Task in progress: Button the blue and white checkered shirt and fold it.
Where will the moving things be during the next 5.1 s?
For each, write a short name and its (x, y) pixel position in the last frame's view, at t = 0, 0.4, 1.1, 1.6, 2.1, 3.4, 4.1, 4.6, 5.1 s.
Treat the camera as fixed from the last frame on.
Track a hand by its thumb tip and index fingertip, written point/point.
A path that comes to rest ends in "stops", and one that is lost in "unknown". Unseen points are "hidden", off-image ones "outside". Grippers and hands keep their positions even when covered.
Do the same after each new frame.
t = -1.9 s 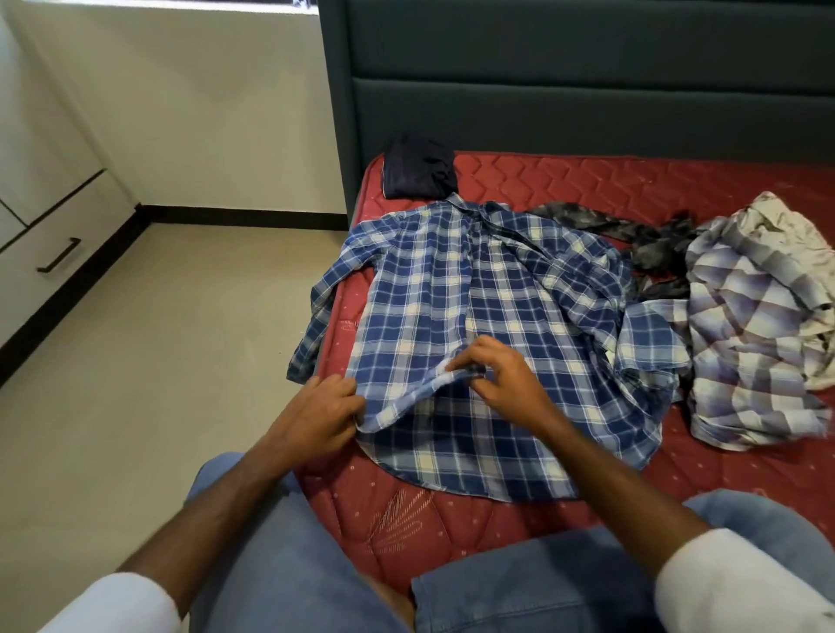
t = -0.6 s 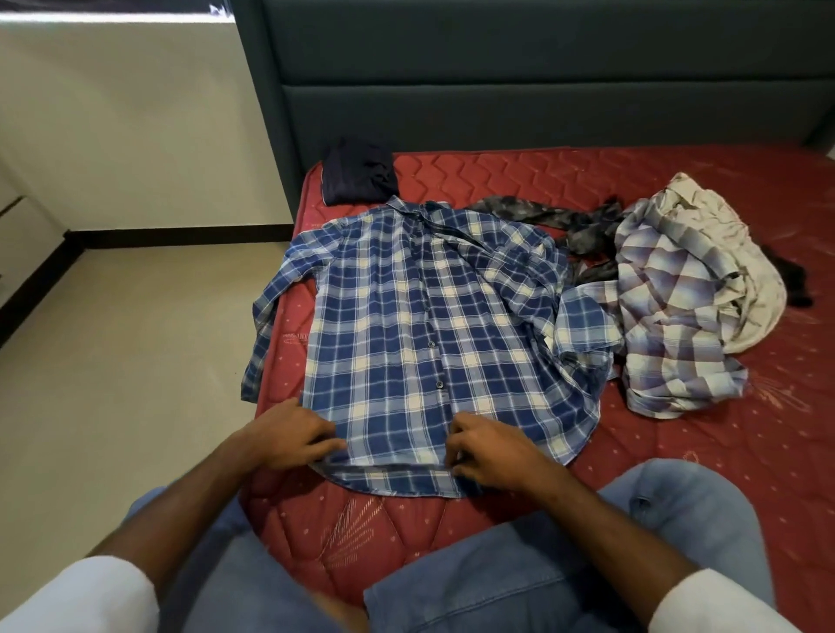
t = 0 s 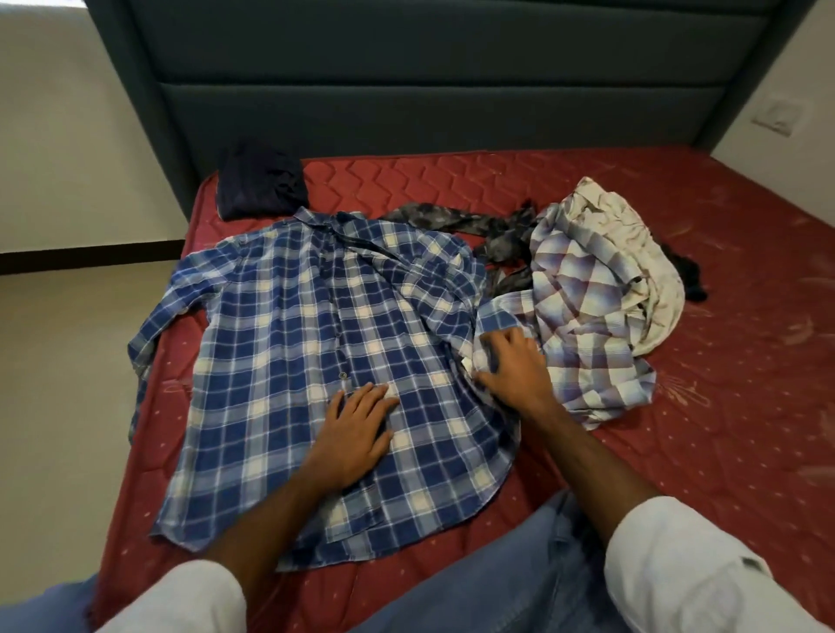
left hand: (391, 429)/(392, 401) (391, 427)/(394, 398) (414, 384)/(406, 396) (369, 395)/(376, 401) (363, 451)/(351, 434) (354, 419)/(349, 428) (348, 431)/(345, 429) (350, 421)/(346, 428) (347, 426)/(335, 420)
right hand: (477, 372)/(488, 341) (511, 354)/(500, 344) (534, 324)/(528, 323) (446, 464)/(437, 412) (496, 469)/(486, 468) (379, 424)/(385, 424) (357, 431)/(363, 424) (352, 430)/(359, 432) (356, 424)/(360, 436)

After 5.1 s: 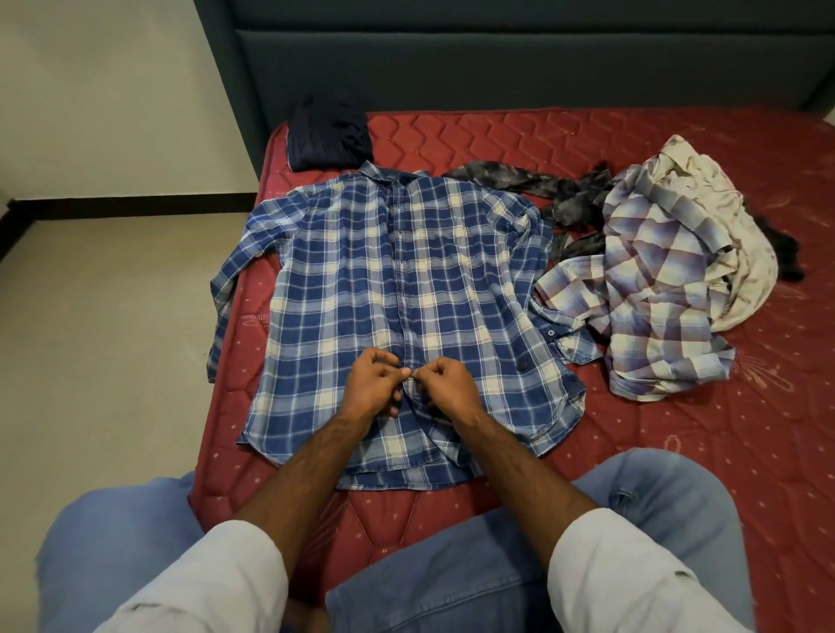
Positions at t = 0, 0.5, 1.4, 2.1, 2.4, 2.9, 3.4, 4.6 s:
blue and white checkered shirt: (401, 300) (400, 305) (401, 310) (396, 313) (397, 320) (402, 309) stops
left hand: (407, 372)/(395, 366) (417, 435)/(406, 410) (397, 454)/(389, 455) (261, 463)/(279, 445) (256, 484)/(266, 474) (379, 339)/(392, 328) (410, 350)/(402, 347) (397, 340)/(399, 343)
right hand: (415, 372)/(419, 383) (446, 431)/(452, 420) (422, 470)/(420, 435) (420, 456)/(426, 458) (423, 486)/(431, 482) (397, 352)/(412, 340) (415, 340)/(425, 345) (404, 344)/(409, 344)

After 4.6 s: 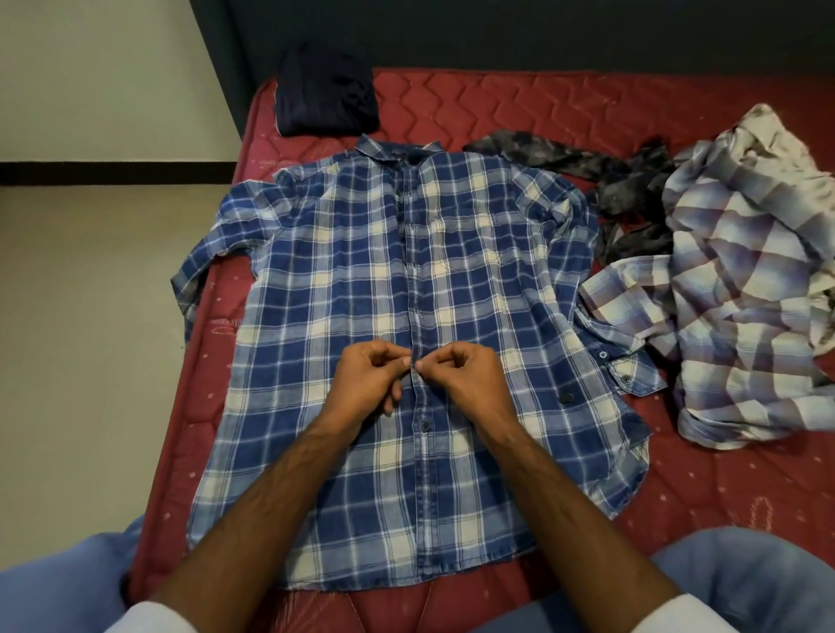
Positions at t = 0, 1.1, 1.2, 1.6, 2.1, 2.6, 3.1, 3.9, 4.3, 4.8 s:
left hand: (409, 358)/(410, 362) (383, 307)/(401, 301) (385, 306)/(400, 299) (412, 312)/(410, 309) (406, 310)/(409, 308) (414, 302)/(408, 305) (406, 312)/(397, 292) (410, 257)/(406, 259) (400, 263)/(401, 263) (403, 265)/(403, 264)
right hand: (418, 364)/(425, 365) (399, 310)/(430, 312) (407, 311)/(432, 310) (429, 311)/(438, 312) (425, 306)/(423, 312) (415, 314)/(422, 319) (421, 313)/(423, 317) (430, 263)/(431, 267) (413, 261)/(417, 263) (416, 265)/(415, 265)

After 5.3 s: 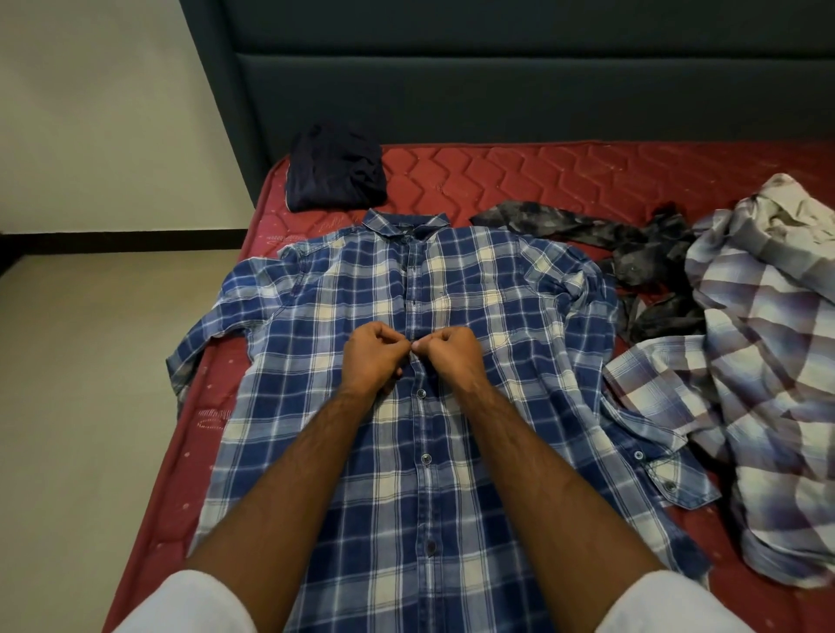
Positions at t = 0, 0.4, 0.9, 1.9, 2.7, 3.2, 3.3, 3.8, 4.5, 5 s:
blue and white checkered shirt: (421, 414) (421, 404) (418, 405) (420, 405) (419, 405) (420, 405) (419, 404) (419, 400) (420, 436) (423, 442)
left hand: (405, 346)/(400, 344) (396, 299)/(400, 291) (392, 303)/(393, 302) (404, 305)/(404, 303) (404, 295)/(404, 303) (403, 304)/(390, 297) (402, 306)/(390, 297) (415, 314)/(403, 299) outside/(403, 547) outside/(373, 620)
right hand: (414, 347)/(419, 350) (429, 296)/(434, 306) (398, 302)/(424, 299) (422, 300)/(419, 298) (411, 310)/(417, 306) (417, 305)/(419, 307) (418, 305)/(418, 309) (437, 299)/(433, 302) (497, 583)/(507, 475) outside/(495, 590)

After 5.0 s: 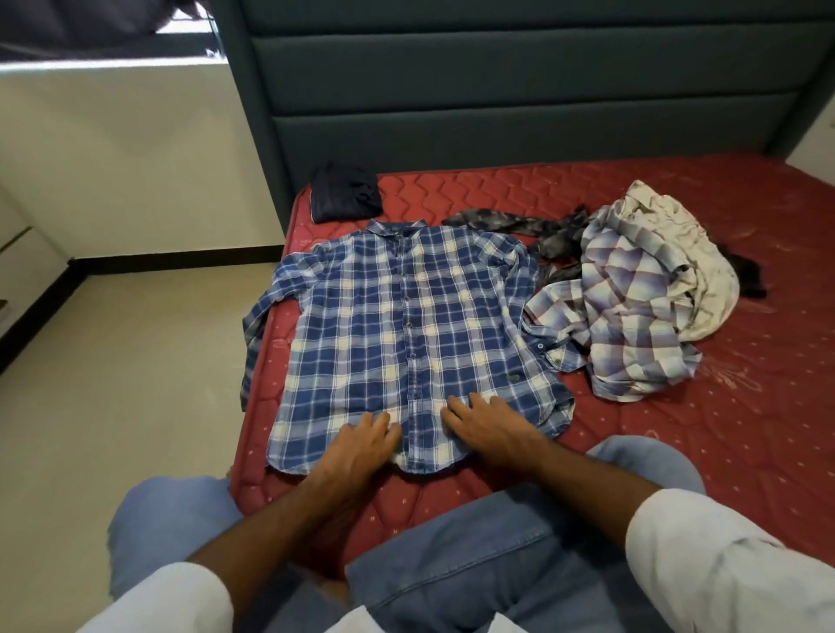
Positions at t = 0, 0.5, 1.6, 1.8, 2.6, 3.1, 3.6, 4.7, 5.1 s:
blue and white checkered shirt: (408, 332) (410, 364) stops
left hand: (370, 454)/(385, 427) (364, 493)/(365, 494) (389, 279)/(394, 277) (395, 282)/(397, 281) (399, 284)/(398, 281) (398, 281)/(396, 284) (398, 286)/(391, 277) (392, 263)/(392, 261) (399, 263)/(398, 262)
right hand: (473, 439)/(451, 408) (488, 461)/(477, 455) (394, 281)/(409, 278) (407, 278)/(411, 280) (410, 284)/(407, 285) (399, 286)/(405, 286) (403, 284)/(405, 287) (403, 259)/(409, 260) (409, 263)/(411, 263)

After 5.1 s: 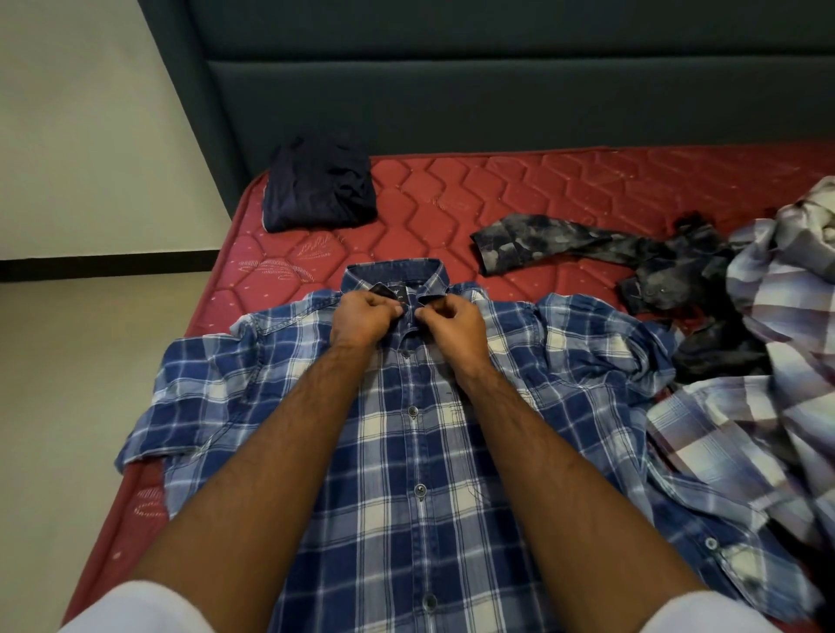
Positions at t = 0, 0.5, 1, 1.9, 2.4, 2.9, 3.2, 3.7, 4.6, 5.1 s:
blue and white checkered shirt: (420, 492) (421, 491) (422, 491) (421, 491) (421, 491) (420, 491) (421, 491) (421, 491) (429, 549) (424, 608)
left hand: (400, 309)/(398, 309) (401, 315)/(402, 309) (401, 311)/(399, 300) (393, 318)/(393, 315) (397, 314)/(395, 311) (387, 315)/(380, 305) (398, 314)/(382, 304) (393, 310)/(370, 304) (239, 431)/(227, 394) (134, 573)/(163, 508)
right hand: (418, 313)/(421, 314) (415, 308)/(416, 307) (414, 311)/(416, 312) (411, 312)/(403, 315) (395, 321)/(405, 319) (404, 319)/(406, 318) (402, 314)/(410, 321) (409, 312)/(416, 322) (345, 491)/(359, 448) outside

